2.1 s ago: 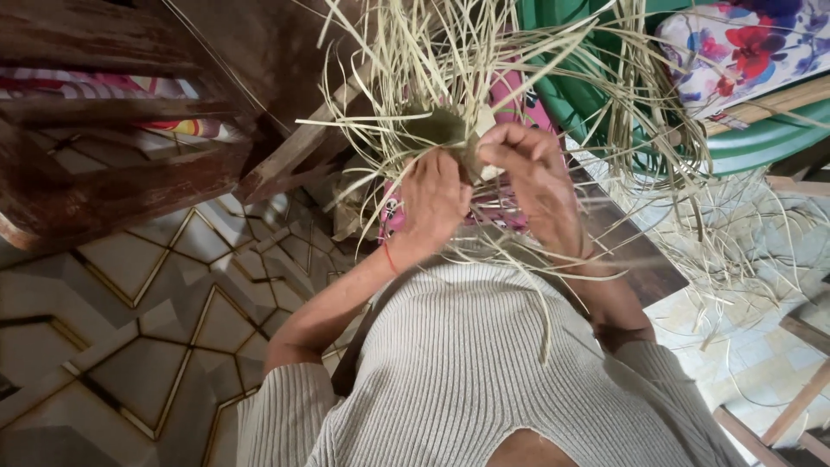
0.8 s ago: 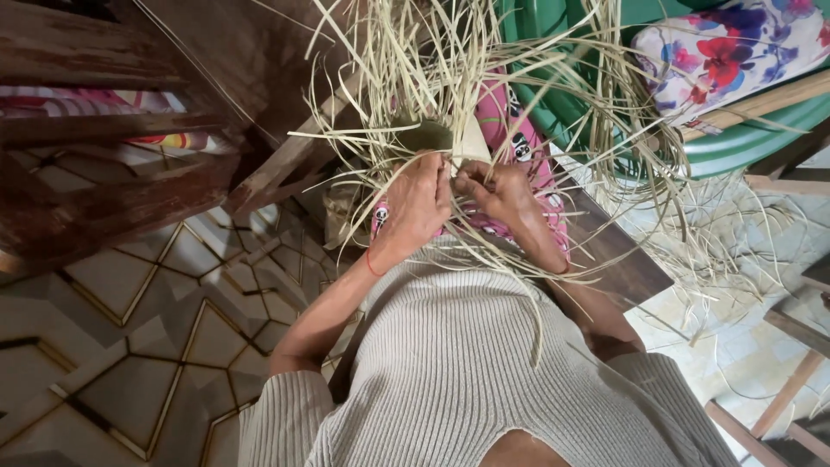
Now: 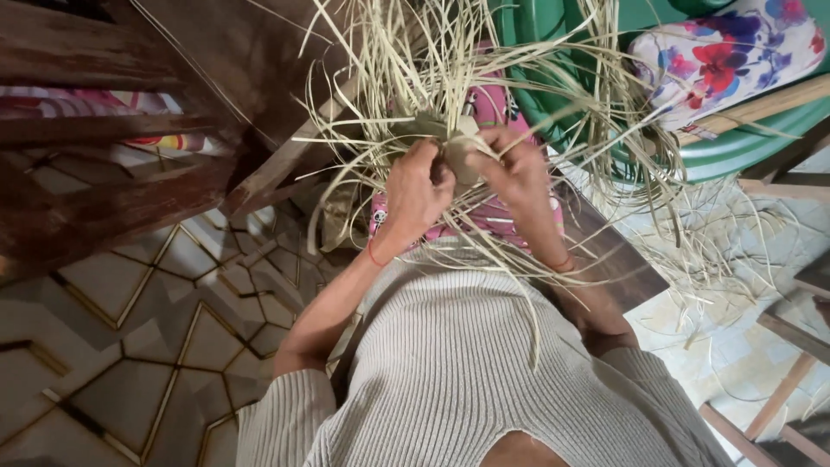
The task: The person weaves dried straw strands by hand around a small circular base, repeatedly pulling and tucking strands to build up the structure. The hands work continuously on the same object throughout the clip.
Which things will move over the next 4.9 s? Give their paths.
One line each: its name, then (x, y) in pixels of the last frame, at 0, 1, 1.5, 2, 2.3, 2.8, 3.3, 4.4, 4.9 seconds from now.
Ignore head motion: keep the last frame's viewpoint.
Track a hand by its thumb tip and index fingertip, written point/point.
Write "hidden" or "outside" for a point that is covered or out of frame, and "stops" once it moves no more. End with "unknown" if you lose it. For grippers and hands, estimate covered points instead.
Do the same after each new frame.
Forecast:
woven straw basket with loose strands: (444, 140) (440, 143) (451, 159) (444, 153) (449, 151) (435, 141) (441, 137) (458, 167) (523, 169)
left hand: (445, 173)/(444, 168) (447, 169)/(448, 169) (449, 168)/(449, 166) (450, 177)/(437, 193) (455, 168)/(447, 167) (457, 176)/(444, 158) (444, 162)/(443, 159) (469, 184)/(451, 208) (571, 207)/(556, 199)
right hand: (466, 156)/(468, 152) (457, 182)/(460, 173) (564, 196)/(563, 201) outside (483, 181)/(474, 176) (458, 161)/(448, 153) (450, 168)/(455, 161) (477, 206)/(483, 166) (582, 148)/(555, 138)

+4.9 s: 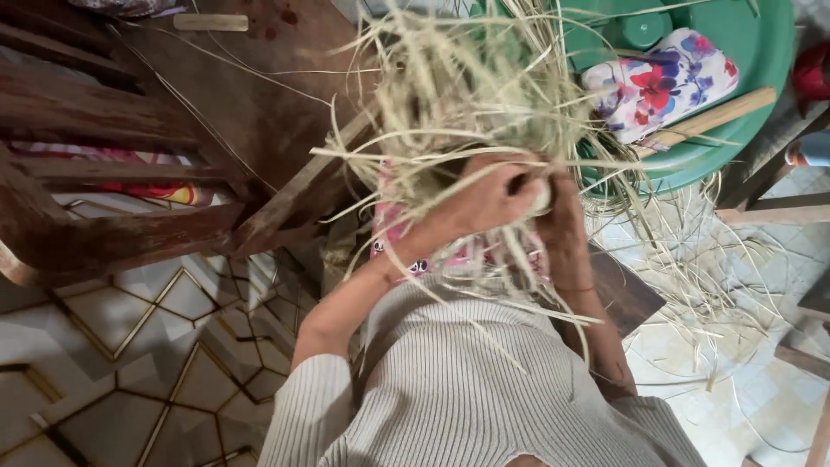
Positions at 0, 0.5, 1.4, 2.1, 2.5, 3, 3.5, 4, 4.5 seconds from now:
woven straw basket with loose strands: (499, 175) (509, 173) (464, 185) (475, 197) (469, 199) (488, 199) stops
bundle of spare straw strands: (577, 117) (577, 117) (577, 117) (577, 117) (577, 117) (599, 127) (595, 126) (599, 126) (606, 124)
left hand: (540, 189)/(527, 186) (534, 209)/(541, 214) (482, 203)/(470, 211) (482, 216)/(471, 221) (476, 221)/(469, 224) (486, 220)/(479, 224) (485, 222)/(479, 224) (490, 224)/(481, 227) (492, 224)/(484, 229)
right hand: (551, 160)/(528, 156) (527, 232)/(540, 219) (496, 187)/(489, 173) (514, 195)/(511, 190) (505, 202)/(504, 197) (625, 183)/(635, 188) (642, 192)/(645, 202) (655, 184)/(655, 196) (661, 182)/(655, 184)

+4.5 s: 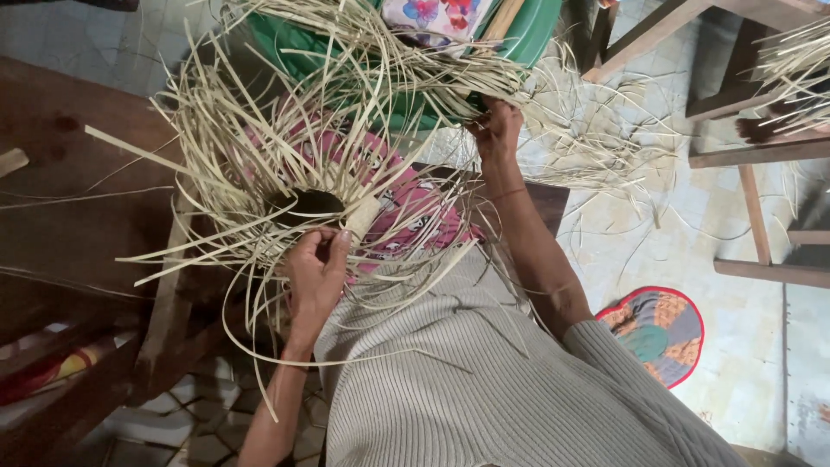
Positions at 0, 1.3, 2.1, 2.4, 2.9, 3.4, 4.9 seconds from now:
woven straw basket with loose strands: (329, 211) (312, 198) (289, 215) (283, 221) (274, 224) (281, 221) (255, 236)
bundle of spare straw strands: (415, 67) (462, 84) (462, 84) (462, 84) (462, 84) (462, 84) hidden
beige and brown cloth bag: (260, 336) (260, 336) (260, 336) (260, 336) (260, 336) (260, 336) (294, 309)
left hand: (347, 232)/(346, 240) (325, 219)/(324, 226) (312, 244)/(313, 238) (310, 247)/(312, 242) (318, 230)/(315, 239) (322, 226)/(321, 233) (283, 303)/(276, 318)
right hand: (487, 95)/(486, 99) (492, 177)/(503, 136) (311, 229)/(303, 225) (316, 236)/(304, 232) (289, 262)/(290, 261) (303, 252)/(306, 261) (287, 257)/(289, 259)

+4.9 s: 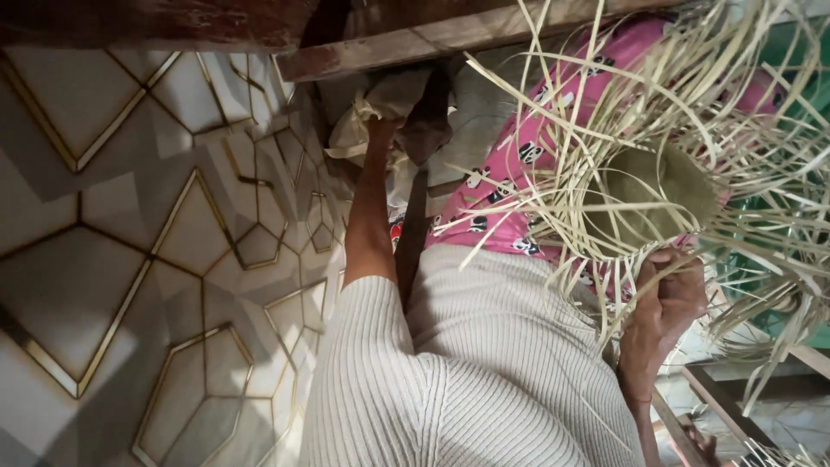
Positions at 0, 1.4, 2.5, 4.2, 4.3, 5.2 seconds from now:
woven straw basket with loose strands: (652, 201) (652, 194) (652, 190) (671, 193) stops
beige and brown cloth bag: (389, 123) (390, 113) (390, 117) (402, 140) (397, 142) (392, 118)
left hand: (403, 120)/(377, 115) (424, 83)/(425, 86) (443, 99)/(414, 75) (394, 144)/(383, 152) (400, 143)/(383, 153) (406, 160)/(405, 160)
right hand: (645, 257)/(643, 260) (635, 246)/(647, 241) (633, 237)/(644, 227) (718, 377)/(689, 405) (663, 405)/(659, 363) (508, 269)/(497, 257)

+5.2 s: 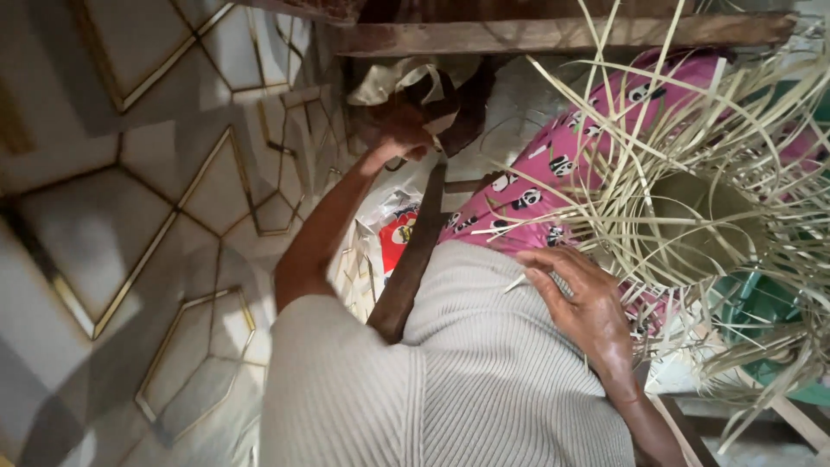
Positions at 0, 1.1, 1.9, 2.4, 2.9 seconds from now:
left hand: (428, 147)/(427, 146) (470, 105)/(462, 91) (463, 133)/(459, 130) (468, 120)/(472, 117) (477, 119)/(476, 118)
right hand: (530, 272)/(521, 258) (542, 253)/(535, 237) (542, 236)/(532, 224) (539, 236)/(533, 221) (520, 221)/(512, 211)

